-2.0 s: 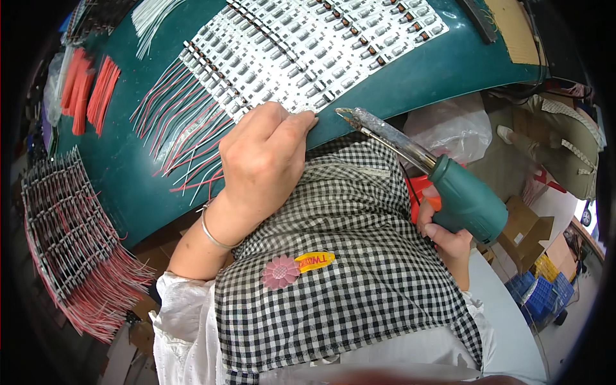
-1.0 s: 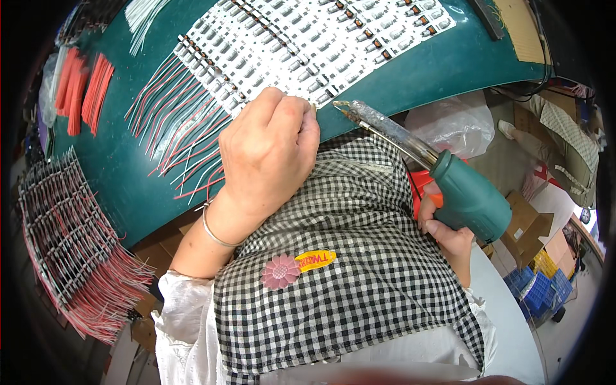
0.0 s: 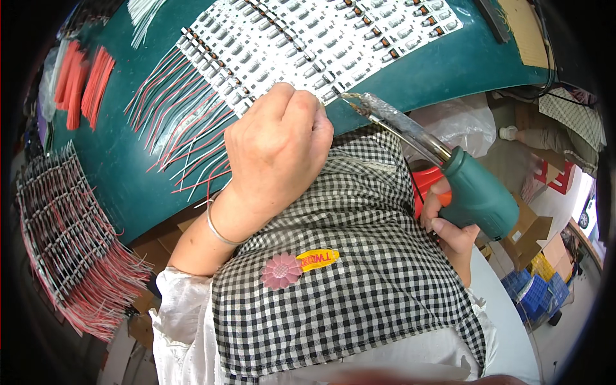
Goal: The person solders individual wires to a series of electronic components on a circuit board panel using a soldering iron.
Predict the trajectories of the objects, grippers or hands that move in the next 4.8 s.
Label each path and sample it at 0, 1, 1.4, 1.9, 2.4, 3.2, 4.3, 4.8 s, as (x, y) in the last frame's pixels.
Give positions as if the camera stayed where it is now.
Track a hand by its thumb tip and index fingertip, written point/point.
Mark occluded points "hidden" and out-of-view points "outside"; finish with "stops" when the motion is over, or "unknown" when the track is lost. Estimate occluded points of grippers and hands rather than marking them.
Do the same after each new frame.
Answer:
green soldering gun: (467, 178) (487, 157) (460, 165) (453, 169) (448, 163) (449, 163) (453, 155) (470, 153)
single red wire: hidden hidden (289, 124) (319, 115) stops
left hand: (315, 113)/(311, 113) (208, 141)/(207, 137) (290, 104)/(296, 99) (309, 102)/(314, 98) (308, 106)/(315, 100) (311, 101)/(316, 96) (306, 107)/(315, 100) (305, 107)/(314, 100)
right hand: (433, 223)/(436, 181) (453, 205)/(458, 156) (432, 215)/(437, 169) (428, 218)/(433, 178) (426, 206)/(426, 184) (433, 223)/(433, 187) (436, 211)/(439, 172) (446, 216)/(453, 163)

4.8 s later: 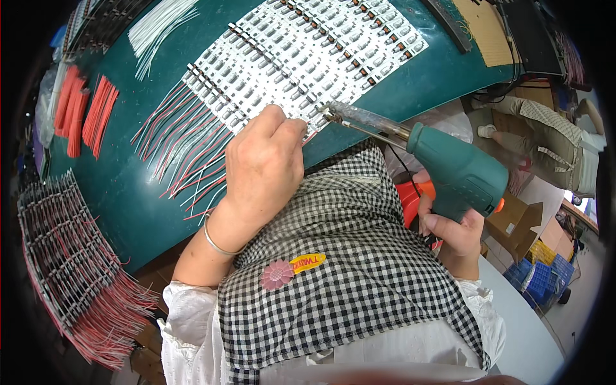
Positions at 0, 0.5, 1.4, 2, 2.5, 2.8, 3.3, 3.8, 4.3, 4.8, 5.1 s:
green soldering gun: (443, 159) (425, 161) (437, 152) (520, 89) outside (500, 14) (403, 34) (365, 45) (369, 51) (529, 28) (506, 17)
single red wire: (306, 141) (307, 139) (308, 136) (307, 138) (294, 151) (286, 158) (274, 171) stops
left hand: (292, 136)/(299, 129) (297, 130)/(301, 127) (298, 129)/(302, 124) (295, 132)/(299, 129) (293, 135)/(297, 132) (292, 147)/(295, 141) (149, 155)/(148, 147) (177, 35)/(167, 24) (187, 22)/(182, 26) (188, 20)/(187, 23) (178, 12)/(179, 10)
right hand: (428, 218)/(428, 171) (417, 218)/(414, 184) (428, 213)/(425, 175) (501, 138)/(487, 87) (467, 1)/outside (477, 40)/(472, 15) (374, 82)/(399, 48) (376, 90)/(386, 40) (382, 90)/(392, 46) (479, 70)/(498, 29) (471, 63)/(481, 28)

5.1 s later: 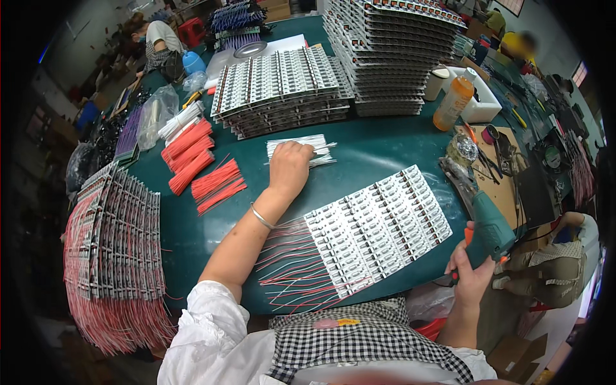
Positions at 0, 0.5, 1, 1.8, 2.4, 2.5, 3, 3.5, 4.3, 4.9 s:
green soldering gun: (488, 214) (463, 181) (439, 197) (427, 240) (403, 240) (401, 240) (398, 240) (412, 234) (409, 247) (406, 247)
small bunch of white wires: (314, 148) (344, 210) (346, 242) (280, 201) (279, 212) stops
left hand: (310, 155)/(311, 154) (359, 201)/(367, 203) (373, 225)/(377, 230) (335, 195)/(336, 190) (329, 209)/(334, 205) (330, 209)/(333, 204) (328, 209)/(333, 206) (330, 207)/(334, 203) (331, 212)/(335, 207) (328, 215)/(331, 215)
right hand: (459, 247)/(473, 223) (430, 217)/(436, 184) (407, 238)/(416, 196) (409, 276)/(415, 246) (385, 274)/(388, 272) (385, 272)/(387, 269) (383, 272)/(385, 264) (390, 273)/(396, 247) (390, 285)/(394, 258) (388, 284)/(391, 259)

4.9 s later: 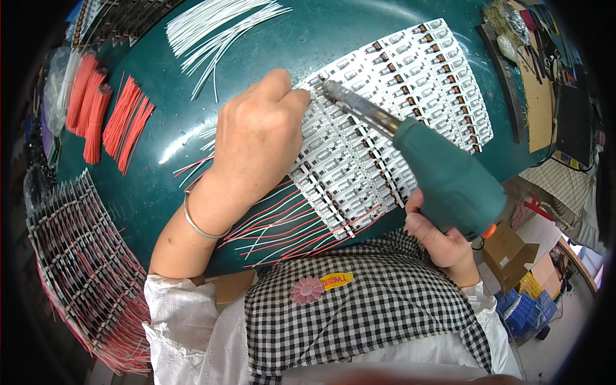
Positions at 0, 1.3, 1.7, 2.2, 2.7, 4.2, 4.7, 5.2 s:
green soldering gun: (433, 162) (453, 167) (448, 174) (437, 174) (425, 178) (428, 188) (463, 185) (458, 197)
left hand: (288, 111)/(294, 110) (287, 112)/(289, 113) (300, 117)/(309, 109) (293, 117)/(306, 111) (296, 118)/(302, 116) (312, 118)/(317, 113) (309, 118)/(312, 114) (311, 141)/(323, 131)
right hand: (404, 222)/(410, 183) (413, 227)/(425, 176) (416, 231)/(424, 183) (408, 232)/(413, 189) (406, 231)/(405, 220) (414, 237)/(410, 226) (421, 238)/(434, 192) (423, 246)/(434, 201)

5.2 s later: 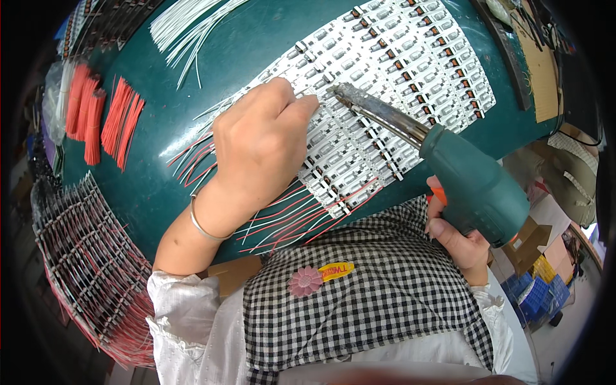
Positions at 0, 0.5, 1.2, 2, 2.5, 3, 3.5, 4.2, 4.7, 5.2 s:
green soldering gun: (462, 168) (437, 173) (467, 171) (443, 185) (473, 185) (463, 194) (445, 193) (475, 191) (460, 198) (449, 201)
left hand: (297, 117)/(308, 105) (295, 117)/(305, 107) (296, 112)/(314, 100) (308, 118)/(314, 111) (302, 127)/(306, 127) (308, 141)/(327, 126) (318, 129)/(327, 124) (310, 136)/(320, 129) (313, 148)/(329, 136) (324, 138)/(331, 134)
right hand: (427, 223)/(437, 174) (422, 219)/(420, 212) (429, 230)/(441, 177) (427, 225)/(426, 216) (432, 240)/(443, 188) (431, 240)/(437, 195) (430, 230)/(427, 223) (436, 240)/(449, 191) (434, 242)/(436, 205) (433, 236)/(433, 227)

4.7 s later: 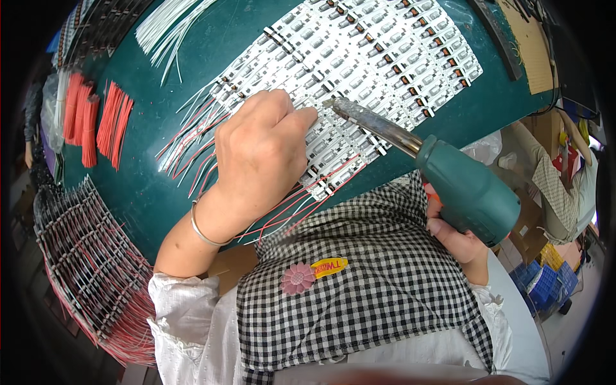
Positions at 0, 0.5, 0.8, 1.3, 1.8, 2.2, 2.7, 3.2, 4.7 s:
green soldering gun: (456, 177) (445, 181) (468, 170) (466, 184) (454, 187) (443, 191) (494, 172) (493, 114) (569, 138)
left hand: (294, 131)/(308, 118) (304, 120)/(310, 115) (301, 119)/(308, 116) (301, 135)/(313, 125) (304, 136)/(317, 124) (304, 136)/(315, 125) (304, 137)/(315, 127) (253, 167)/(258, 158) outside
right hand: (432, 226)/(430, 186) (430, 221)/(429, 211) (434, 225)/(436, 177) (440, 231)/(440, 186) (433, 229)/(432, 196) (431, 223)/(429, 200) (448, 219)/(464, 165) (443, 155)/(456, 106) (512, 173)/(540, 124)

